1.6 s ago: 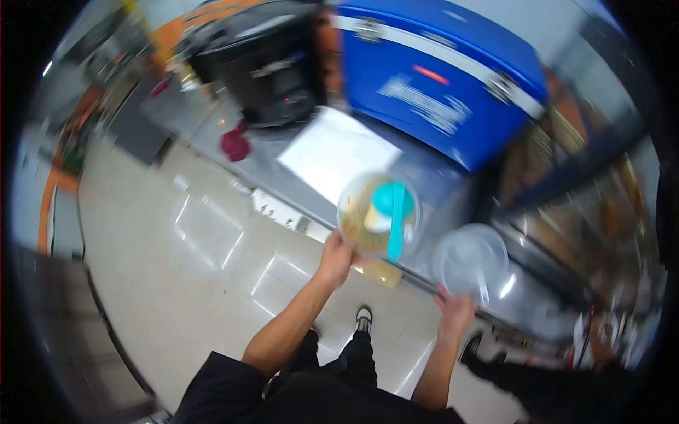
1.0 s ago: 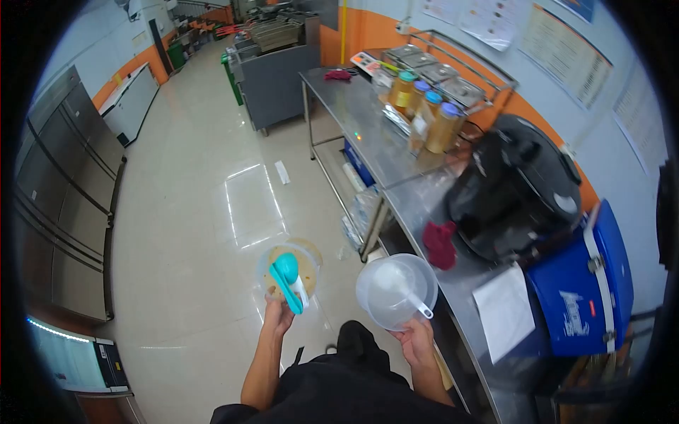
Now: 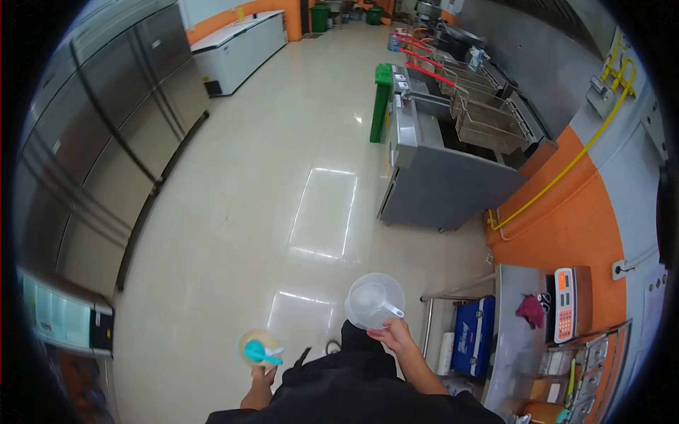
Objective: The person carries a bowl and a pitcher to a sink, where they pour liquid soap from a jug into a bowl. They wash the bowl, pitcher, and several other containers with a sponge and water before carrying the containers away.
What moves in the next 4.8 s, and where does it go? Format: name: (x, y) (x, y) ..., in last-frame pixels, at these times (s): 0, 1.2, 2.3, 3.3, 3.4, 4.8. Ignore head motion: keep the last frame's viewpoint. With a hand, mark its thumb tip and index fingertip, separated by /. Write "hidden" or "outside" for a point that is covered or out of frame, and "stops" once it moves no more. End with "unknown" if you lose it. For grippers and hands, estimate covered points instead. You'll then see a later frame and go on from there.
stained plastic bowl with teal scoop and spoon: (259, 349) (298, 87) (316, 45) (339, 27) (340, 26) (338, 9)
clear plastic container with white rice paddle: (375, 301) (352, 72) hidden hidden (369, 28) (363, 10)
left hand: (258, 357)/(261, 354) (293, 91)/(292, 95) (315, 47)/(315, 50) (338, 28)/(338, 30) (339, 28)/(339, 30) (338, 10)/(336, 10)
right hand: (384, 322)/(382, 314) (355, 76)/(357, 81) (362, 52)/(362, 55) (369, 30)/(370, 32) (371, 29)/(371, 31) (364, 12)/(366, 12)

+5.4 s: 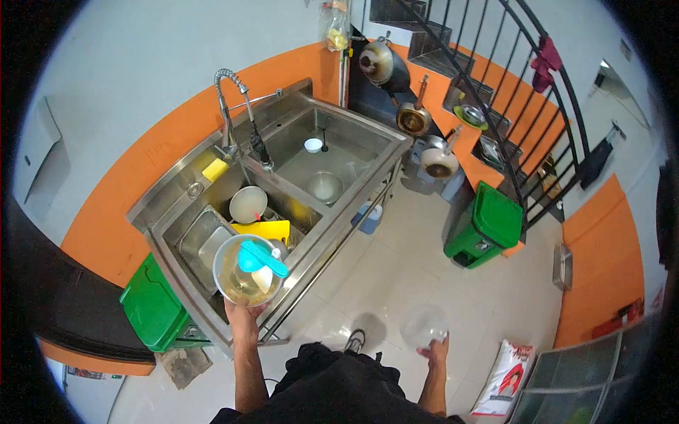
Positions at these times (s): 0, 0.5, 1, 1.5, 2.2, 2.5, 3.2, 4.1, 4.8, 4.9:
stained plastic bowl with teal scoop and spoon: (248, 269) (301, 162) (279, 145) (289, 167) (288, 161) stops
clear plastic container with white rice paddle: (424, 326) (375, 138) (328, 128) (318, 140) stops
left hand: (245, 291)/(236, 278) (293, 179)/(278, 166) (290, 161)/(274, 146) (293, 176)/(284, 178) (298, 199)/(304, 200) (275, 259)/(285, 258) (296, 175)/(295, 176) (315, 195)/(309, 205) (245, 289)/(240, 288) (250, 293)/(244, 287)
right hand: (431, 339)/(443, 325) (388, 156)/(391, 144) (341, 142)/(329, 129) (329, 152)/(327, 140) (336, 173)/(333, 171) (342, 184)/(335, 177) (319, 192)/(318, 193) (322, 192)/(324, 195) (317, 198)/(307, 192) (322, 201)/(314, 194)

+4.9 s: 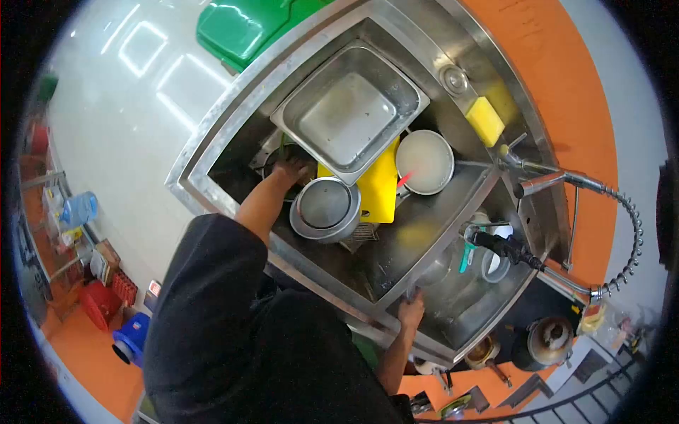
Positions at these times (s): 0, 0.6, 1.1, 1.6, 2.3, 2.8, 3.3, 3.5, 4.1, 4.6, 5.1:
metal saucepan with black handle: (325, 211) (382, 199) (404, 220) (387, 218) stops
mesh strainer with green handle: (324, 202) (379, 184) (398, 214) (382, 184) stops
round stainless steel bowl: (289, 164) (289, 164) (289, 164) (292, 172) (298, 172) (336, 187) (421, 181) (430, 175) (470, 176) (473, 181) (466, 169)
left hand: (298, 176)/(308, 163) (318, 196)/(328, 179) (356, 243)/(358, 222) (302, 171)/(299, 162) (284, 165)/(292, 157) (324, 199)/(336, 191) (410, 191)/(407, 184) (419, 191)/(416, 181) (461, 184)/(453, 174) (457, 173)/(449, 162) (362, 202)/(355, 196)
right hand: (405, 296)/(418, 283) (404, 294)/(406, 293) (403, 294)/(405, 293) (404, 295)/(405, 295) (405, 296)/(405, 295) (433, 287)/(439, 284) (495, 143)/(520, 148) (493, 142)/(515, 146) (475, 212)/(505, 213) (477, 209)/(495, 208) (473, 201)/(475, 193)

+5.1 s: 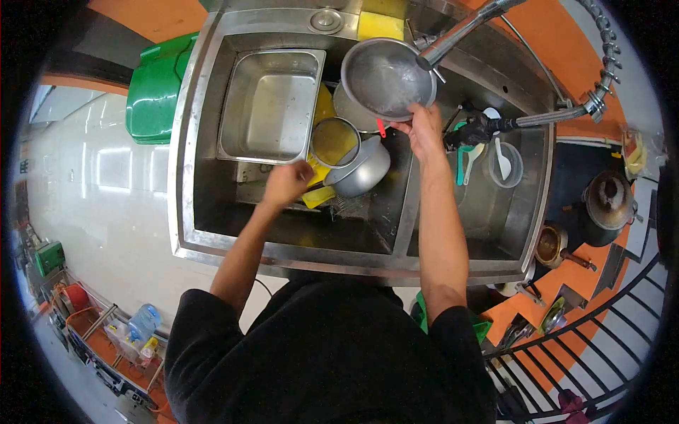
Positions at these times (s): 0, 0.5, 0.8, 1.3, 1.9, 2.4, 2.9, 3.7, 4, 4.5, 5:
round stainless steel bowl: (388, 79) (397, 84) (365, 100) (423, 139) (394, 187) (402, 99) (403, 95) (402, 89) (400, 96) (410, 96) (406, 101)
worn yellow sponge: (318, 196) (306, 203) (345, 147) (380, 86) (395, 70) (389, 73) (382, 77) (400, 105) stops
left hand: (315, 173)/(309, 171) (303, 188)/(310, 183) (334, 129)/(341, 128) (396, 90)/(398, 89) (412, 67)/(403, 81) (356, 49)/(341, 65) (393, 83)/(389, 48) (377, 98)/(376, 81) (375, 103)/(376, 89) (386, 103)/(383, 86) (382, 111)/(378, 100)
right hand: (412, 103)/(413, 94) (418, 105)/(438, 76) (393, 129)/(383, 88) (426, 177)/(461, 155) (406, 216)/(434, 195) (398, 123)/(419, 117) (392, 116)/(410, 109) (399, 197)/(412, 184) (421, 243)/(423, 236) (444, 311)/(444, 311) (420, 304)/(417, 304)

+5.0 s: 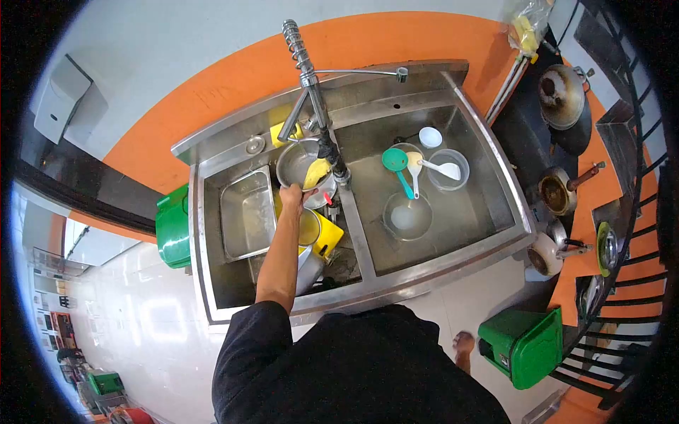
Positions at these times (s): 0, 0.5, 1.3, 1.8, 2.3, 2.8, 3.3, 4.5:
round stainless steel bowl: (303, 166) (306, 165) (303, 168) (322, 215) (357, 262) (379, 262) (370, 259) (372, 259)
worn yellow sponge: (316, 173) (318, 172) (317, 171) (332, 228) (356, 279) (381, 284) (381, 262) (375, 266)
jug of blue liquid soap: hidden hidden hidden hidden hidden hidden (442, 299) (437, 356)
left hand: (298, 182)/(297, 177) (301, 179)/(302, 173) (297, 182)/(297, 175) (309, 232)/(308, 223) (343, 273)/(341, 265) (385, 275)/(377, 266) (378, 258)/(373, 249) (439, 331)/(443, 321)
right hand: (458, 331)/(455, 332) (445, 332)/(442, 332) (446, 330)/(446, 328) (432, 347)/(431, 346) (442, 326)/(442, 327) (446, 281)/(447, 281) (444, 289)/(445, 289) (444, 351)/(457, 351)

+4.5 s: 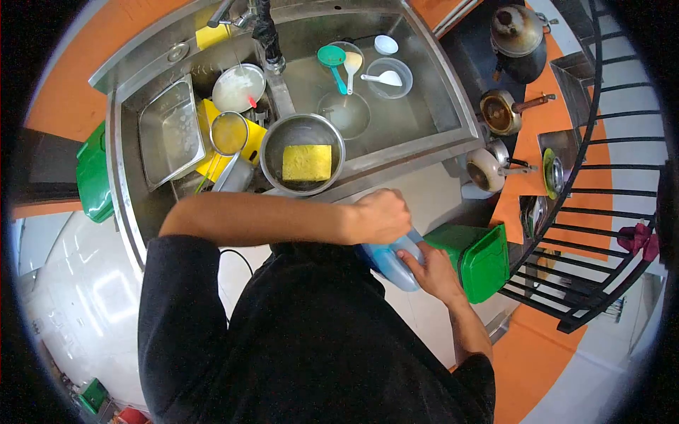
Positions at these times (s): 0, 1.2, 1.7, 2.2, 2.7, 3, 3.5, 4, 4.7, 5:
jug of blue liquid soap: (395, 260) (362, 234) (349, 223) (349, 205) (357, 194) (359, 197) (376, 214) (390, 211) (384, 196) (387, 191)
white jug cap: hidden (351, 198) (286, 162) (237, 135) (246, 140) (251, 143) (303, 176) (358, 212) (385, 183) (385, 182)
left hand: (393, 227)/(396, 215) (337, 206)/(357, 189) (331, 150)/(321, 148) (244, 126)/(241, 132) (252, 132)/(251, 130) (258, 135)/(258, 135) (255, 131)/(249, 125) (364, 223)/(365, 201) (386, 187)/(388, 178) (386, 186)/(387, 177)
right hand: (402, 251)/(416, 252) (362, 216)/(392, 221) (345, 204)/(381, 207) (338, 184)/(380, 205) (339, 173)/(378, 190) (345, 170)/(383, 190) (391, 222)/(403, 228) (390, 220)/(394, 213) (379, 202)/(382, 198) (382, 198)/(386, 193)

